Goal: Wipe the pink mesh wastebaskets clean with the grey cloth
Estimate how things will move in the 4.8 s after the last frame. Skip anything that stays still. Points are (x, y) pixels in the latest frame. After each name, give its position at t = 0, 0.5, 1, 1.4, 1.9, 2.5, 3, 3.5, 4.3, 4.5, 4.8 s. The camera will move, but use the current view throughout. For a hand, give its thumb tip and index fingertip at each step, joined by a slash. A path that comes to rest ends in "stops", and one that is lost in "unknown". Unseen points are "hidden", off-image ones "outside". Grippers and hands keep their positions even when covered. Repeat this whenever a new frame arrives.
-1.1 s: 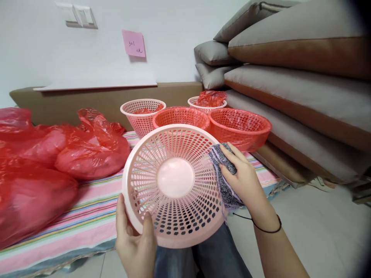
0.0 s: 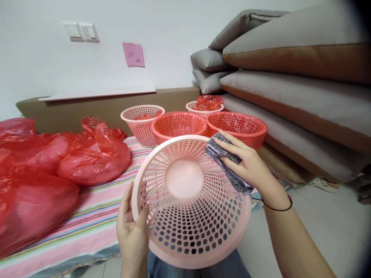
pink mesh wastebasket: (189, 196) (178, 191) (174, 190) (179, 199) (172, 208) (183, 205) (183, 206) (174, 204) (182, 207) (181, 205) (185, 206)
grey cloth: (226, 161) (230, 196) (225, 203) (229, 183) (212, 169) (197, 150) (215, 161) (227, 191) (201, 160) (211, 163) (234, 187)
left hand: (151, 197)/(130, 183) (155, 212)/(120, 212) (157, 218)/(122, 218) (145, 214)/(123, 196) (148, 182)/(153, 154) (170, 166)/(187, 145) (170, 170)/(179, 150) (157, 170)/(162, 150) (173, 166)/(185, 156) (157, 173)/(154, 152) (149, 215)/(132, 211)
right hand: (224, 157)/(212, 140) (229, 184)/(235, 165) (224, 194)/(231, 172) (229, 178)/(225, 158) (215, 171)/(202, 156) (203, 158)/(184, 150) (209, 165)/(211, 142) (221, 184)/(226, 172) (199, 165)/(193, 148) (208, 166)/(204, 152) (227, 182)/(228, 167)

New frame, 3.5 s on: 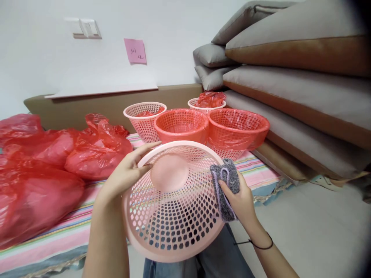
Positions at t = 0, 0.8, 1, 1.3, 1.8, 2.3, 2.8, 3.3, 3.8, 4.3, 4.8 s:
pink mesh wastebasket: (174, 196) (182, 199) (181, 197) (185, 199) (186, 211) (190, 206) (200, 203) (206, 205) (204, 203) (191, 200) (171, 190)
grey cloth: (226, 185) (201, 155) (211, 157) (233, 181) (249, 217) (252, 196) (230, 156) (197, 157) (181, 160) (223, 155) (225, 199)
left hand: (158, 164)/(163, 144) (173, 160)/(185, 151) (158, 166)/(155, 147) (150, 206)/(135, 203) (147, 230)/(124, 217) (152, 210)/(143, 185) (161, 190)/(161, 164) (167, 189)/(178, 156) (168, 186)/(170, 158) (151, 192)/(137, 177) (146, 214)/(119, 218)
right hand: (220, 178)/(226, 167) (199, 159)/(193, 142) (208, 160)/(204, 147) (226, 176)/(227, 162) (242, 200)/(244, 196) (243, 183)/(247, 172) (226, 158)/(218, 141) (201, 157)/(186, 150) (186, 159)/(166, 149) (217, 157)/(215, 136) (221, 186)/(229, 177)

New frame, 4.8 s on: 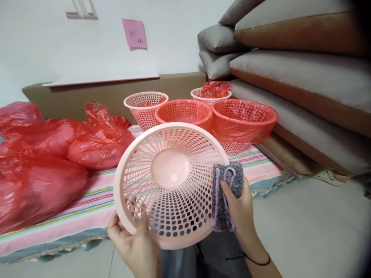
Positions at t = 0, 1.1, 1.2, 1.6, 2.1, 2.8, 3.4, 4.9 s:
pink mesh wastebasket: (172, 181) (171, 197) (171, 197) (170, 198) (164, 201) (160, 204) (157, 203) (163, 198)
grey cloth: (227, 192) (207, 209) (199, 210) (203, 187) (213, 207) (214, 182) (176, 173) (201, 175)
left hand: (147, 204)/(120, 207) (155, 212)/(149, 190) (159, 200)/(162, 179) (147, 187)/(150, 182) (129, 195)/(131, 190) (113, 214)/(110, 220) (137, 186)/(141, 175) (123, 216)/(95, 193)
right hand: (223, 178)/(231, 170) (216, 209)/(198, 183) (212, 205)/(191, 182) (205, 195)/(201, 168) (209, 207)/(220, 189) (207, 183)/(213, 161) (176, 180)/(165, 157) (198, 179)/(191, 155)

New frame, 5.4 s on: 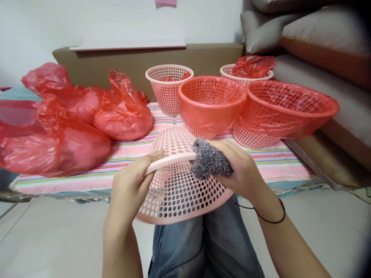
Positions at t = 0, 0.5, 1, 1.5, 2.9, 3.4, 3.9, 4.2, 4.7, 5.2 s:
pink mesh wastebasket: (177, 175) (179, 174) (179, 174) (170, 177) (181, 175) (179, 181) (172, 179) (171, 179) (168, 178) (200, 193)
grey cloth: (210, 161) (229, 172) (223, 194) (225, 182) (223, 193) (212, 156) (218, 156) (220, 190) (211, 200) (182, 171)
left hand: (154, 168)/(162, 156) (152, 171)/(161, 159) (144, 175)/(151, 163) (132, 175)/(130, 170) (144, 172)/(148, 160) (149, 175)/(134, 150) (137, 177)/(139, 168) (134, 183)/(138, 176) (129, 180)/(127, 177) (166, 184)/(153, 154)
right hand: (206, 169)/(202, 144) (222, 178)/(237, 155) (218, 193)/(234, 183) (220, 179)/(230, 165) (219, 188)/(229, 178) (208, 164)/(202, 139) (210, 164)/(212, 139) (217, 185)/(228, 173) (213, 188)/(220, 179) (183, 161)/(174, 160)

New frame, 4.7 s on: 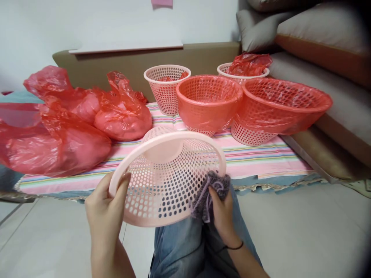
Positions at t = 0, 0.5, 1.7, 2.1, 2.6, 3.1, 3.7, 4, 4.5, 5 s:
pink mesh wastebasket: (167, 173) (197, 185) (176, 174) (166, 180) (191, 165) (197, 176) (172, 168) (167, 170) (196, 164) (186, 165)
grey cloth: (210, 195) (179, 164) (228, 188) (208, 199) (234, 147) (201, 151) (219, 180) (209, 190) (229, 159) (237, 162)
left hand: (130, 175)/(128, 172) (165, 177)/(152, 150) (140, 198)/(136, 194) (139, 211)/(127, 205) (155, 182)/(137, 170) (173, 165)/(179, 147) (138, 185)/(132, 182) (141, 198)/(133, 193) (166, 172)/(160, 160) (149, 174)/(148, 169)
right hand: (211, 183)/(218, 175) (180, 155)/(172, 154) (223, 182)/(230, 172) (208, 191)/(215, 183) (229, 155)/(226, 135) (207, 150)/(194, 136) (216, 175)/(221, 168) (209, 182)/(214, 176) (229, 160)/(221, 144) (230, 165)/(237, 147)

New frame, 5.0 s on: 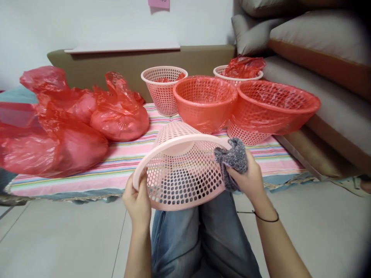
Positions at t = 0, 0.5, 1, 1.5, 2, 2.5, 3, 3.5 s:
pink mesh wastebasket: (183, 164) (169, 169) (199, 178) (190, 164) (175, 160) (194, 173) (204, 186) (173, 165)
grey cloth: (232, 161) (213, 184) (210, 157) (242, 165) (208, 191) (244, 150) (181, 167) (220, 182)
left hand: (146, 174)/(145, 169) (139, 193)/(134, 188) (171, 169)/(166, 155) (154, 177)/(153, 172) (163, 193)/(158, 187) (149, 183)/(124, 178) (164, 180)/(166, 182) (152, 188)/(143, 184)
right hand: (225, 164)/(231, 147) (211, 176)/(216, 169) (217, 156)/(208, 140) (232, 167)/(240, 152) (209, 182)/(214, 178) (232, 157)/(235, 138) (188, 158)/(181, 156) (216, 177)/(219, 169)

